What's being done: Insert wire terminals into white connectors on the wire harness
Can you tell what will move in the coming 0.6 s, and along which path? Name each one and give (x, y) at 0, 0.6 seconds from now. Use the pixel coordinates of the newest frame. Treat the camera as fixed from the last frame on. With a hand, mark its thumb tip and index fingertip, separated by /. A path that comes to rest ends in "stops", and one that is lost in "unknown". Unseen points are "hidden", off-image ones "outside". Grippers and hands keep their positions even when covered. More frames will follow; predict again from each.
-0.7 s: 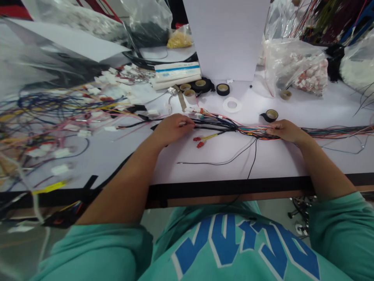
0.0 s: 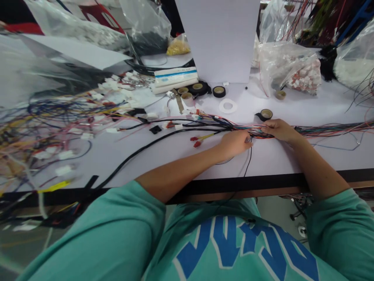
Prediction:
right hand: (260, 130)/(265, 134) (255, 140)/(257, 142)

